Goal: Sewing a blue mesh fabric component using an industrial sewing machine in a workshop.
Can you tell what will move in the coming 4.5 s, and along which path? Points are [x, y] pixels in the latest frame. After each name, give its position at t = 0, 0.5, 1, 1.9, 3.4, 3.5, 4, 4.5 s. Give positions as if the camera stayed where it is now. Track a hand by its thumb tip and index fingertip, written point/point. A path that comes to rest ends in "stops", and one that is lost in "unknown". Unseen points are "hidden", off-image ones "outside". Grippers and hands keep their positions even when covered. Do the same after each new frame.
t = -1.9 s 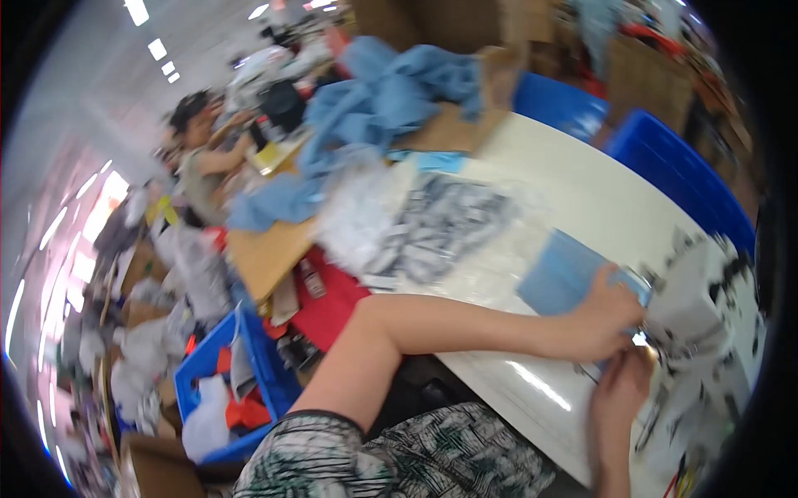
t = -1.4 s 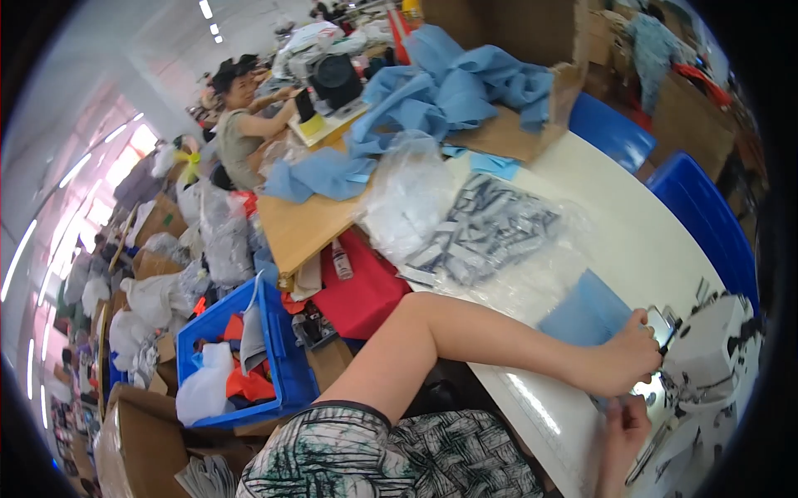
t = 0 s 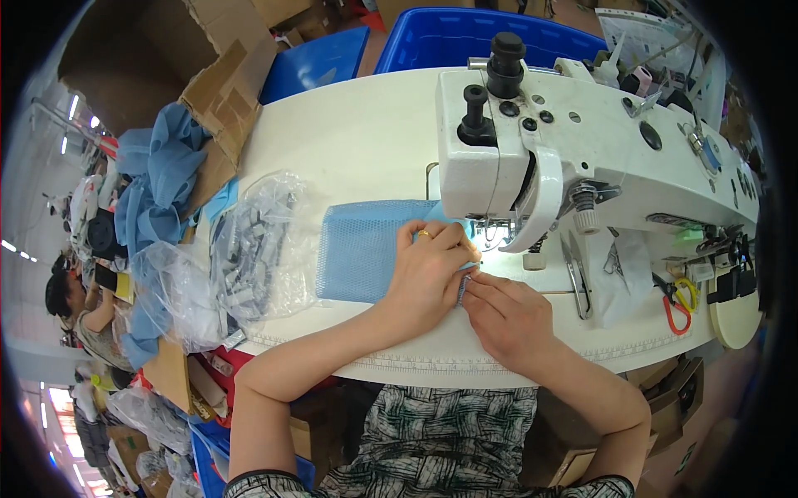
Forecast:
blue mesh fabric piece: [390, 249] [390, 242] [371, 241] [389, 270] [371, 236] [372, 236] [385, 261] [388, 261]
left hand: [459, 270]/[472, 263] [455, 269]/[470, 263] [447, 258]/[452, 239] [449, 290]/[472, 282] [451, 263]/[453, 246] [454, 266]/[460, 251] [445, 276]/[465, 270] [451, 282]/[474, 269]
right hand: [476, 310]/[467, 296] [478, 303]/[469, 287] [460, 284]/[466, 272] [475, 325]/[472, 313] [461, 273]/[471, 258] [461, 278]/[470, 269] [480, 325]/[473, 307] [477, 325]/[470, 306]

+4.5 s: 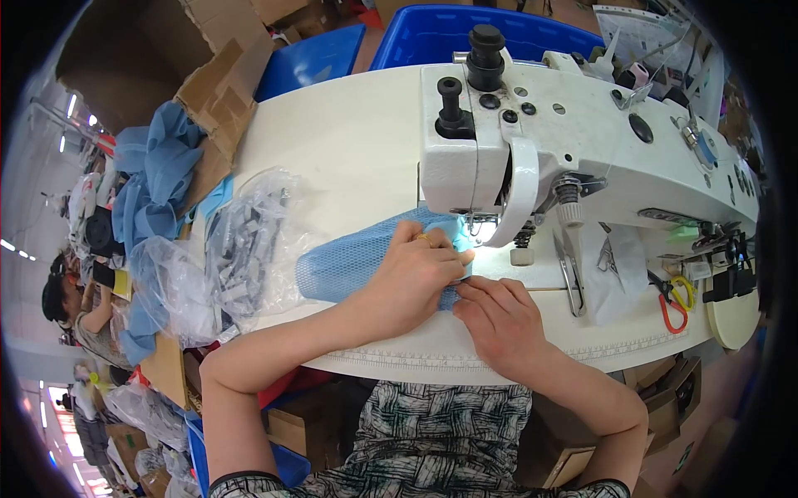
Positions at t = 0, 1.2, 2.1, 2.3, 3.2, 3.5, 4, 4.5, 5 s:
blue mesh fabric piece: [380, 258] [363, 242] [376, 265] [369, 266] [376, 259] [376, 260] [376, 260] [383, 267] [385, 258]
left hand: [443, 279]/[466, 266] [441, 239]/[451, 236] [462, 284]/[477, 275] [452, 268]/[459, 256] [446, 268]/[462, 261] [442, 270]/[459, 265] [456, 259]/[459, 253] [455, 247]/[464, 233] [465, 250]/[465, 233]
right hand: [469, 322]/[462, 303] [455, 256]/[474, 251] [468, 332]/[450, 314] [466, 326]/[457, 306] [467, 323]/[459, 304] [462, 320]/[460, 306] [457, 319]/[463, 303] [472, 247]/[476, 256] [476, 243]/[483, 252]

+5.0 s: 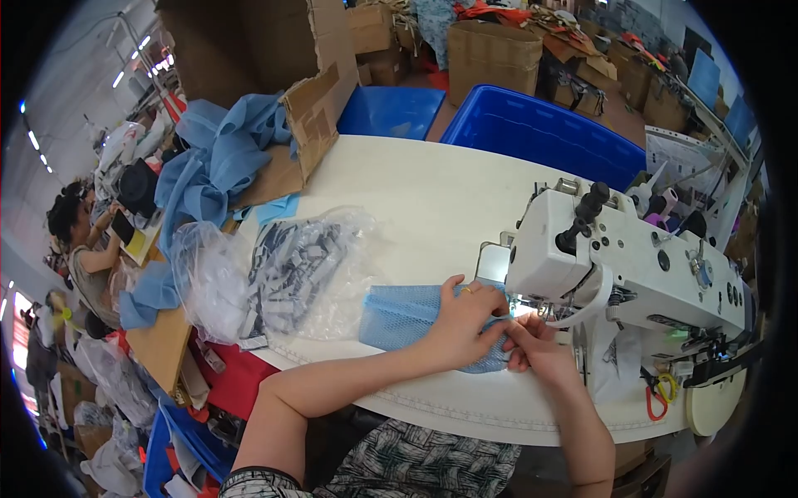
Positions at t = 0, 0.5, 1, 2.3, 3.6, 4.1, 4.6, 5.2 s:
left hand: [498, 326]/[503, 313] [502, 331]/[501, 324] [494, 321]/[494, 313] [496, 326]/[493, 316] [496, 323]/[496, 304] [494, 325]/[501, 306] [484, 324]/[491, 316] [475, 331]/[483, 332]
right hand: [507, 323]/[510, 331] [515, 315]/[510, 334] [507, 315]/[510, 326] [504, 320]/[513, 325] [499, 328]/[512, 327] [512, 320]/[512, 319] [512, 322]/[513, 316] [499, 363]/[504, 343]

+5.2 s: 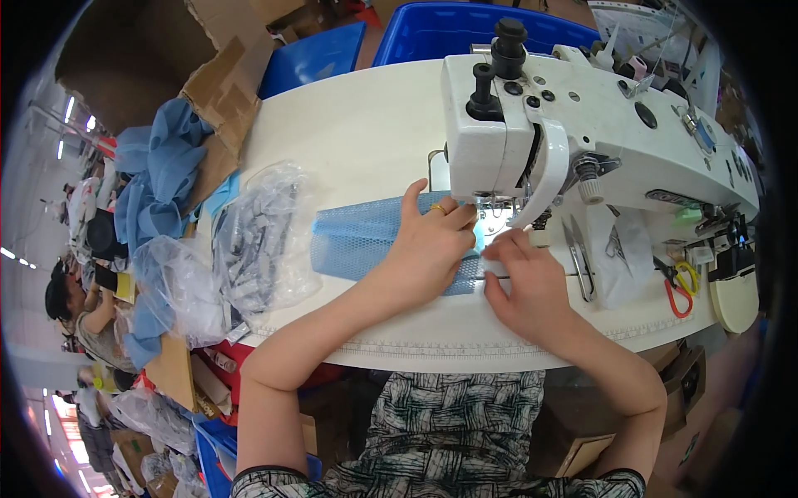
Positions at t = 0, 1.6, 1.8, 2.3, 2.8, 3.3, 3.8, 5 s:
blue mesh fabric piece: [389, 239] [392, 241] [392, 237] [392, 230] [408, 244] [417, 265] [425, 251] [394, 250]
left hand: [453, 251]/[462, 249] [455, 257]/[479, 251] [458, 249]/[481, 245] [462, 243]/[483, 240] [452, 217]/[452, 186] [431, 233]/[446, 216] [465, 269]/[453, 232] [472, 256]/[476, 244]
right hand: [490, 280]/[489, 257] [484, 296]/[482, 280] [487, 291]/[484, 273] [487, 281]/[486, 255] [488, 280]/[484, 251] [486, 279]/[479, 246] [486, 289]/[466, 277] [481, 296]/[477, 283]

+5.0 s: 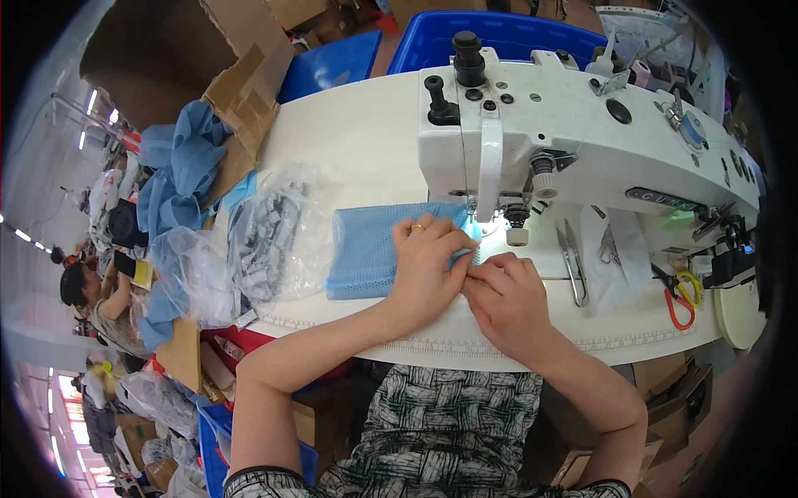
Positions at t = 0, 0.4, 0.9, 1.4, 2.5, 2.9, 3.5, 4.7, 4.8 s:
blue mesh fabric piece: [393, 249] [392, 248] [395, 247] [398, 234] [402, 253] [380, 234] [390, 247] [392, 241] [392, 239]
left hand: [466, 258]/[470, 246] [459, 266]/[471, 260] [459, 275]/[477, 261] [462, 264]/[479, 248] [419, 247]/[433, 225] [452, 293]/[454, 276] [461, 314]/[464, 297] [457, 311]/[461, 271] [458, 307]/[463, 267]
right hand: [474, 297]/[470, 284] [476, 298]/[473, 286] [476, 299]/[471, 279] [481, 297]/[475, 270] [479, 280]/[475, 256] [473, 296]/[462, 278] [469, 301]/[476, 290] [478, 302]/[475, 289] [478, 301]/[476, 287]

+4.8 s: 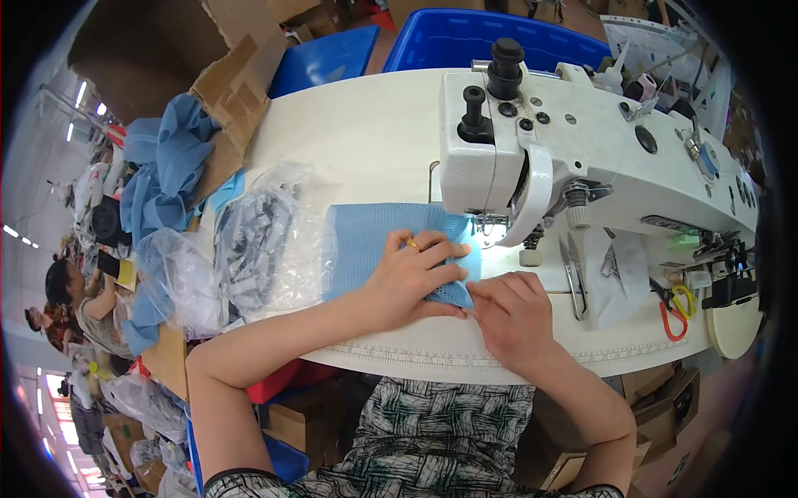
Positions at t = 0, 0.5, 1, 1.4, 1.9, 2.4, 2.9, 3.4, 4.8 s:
blue mesh fabric piece: [388, 247] [391, 243] [398, 244] [396, 237] [391, 231] [390, 243] [390, 250] [394, 252] [395, 228]
left hand: [455, 317]/[462, 276] [457, 322]/[456, 285] [458, 311]/[454, 288] [449, 303]/[442, 294] [440, 281]/[434, 276] [440, 285]/[434, 275] [468, 281]/[467, 270] [456, 280]/[456, 275] [466, 259]/[465, 251]
right hand: [477, 312]/[475, 298] [481, 304]/[476, 280] [479, 309]/[472, 287] [470, 310]/[474, 297] [468, 308]/[472, 301] [468, 306]/[472, 293] [471, 305]/[469, 300] [478, 304]/[480, 293] [487, 302]/[476, 276]

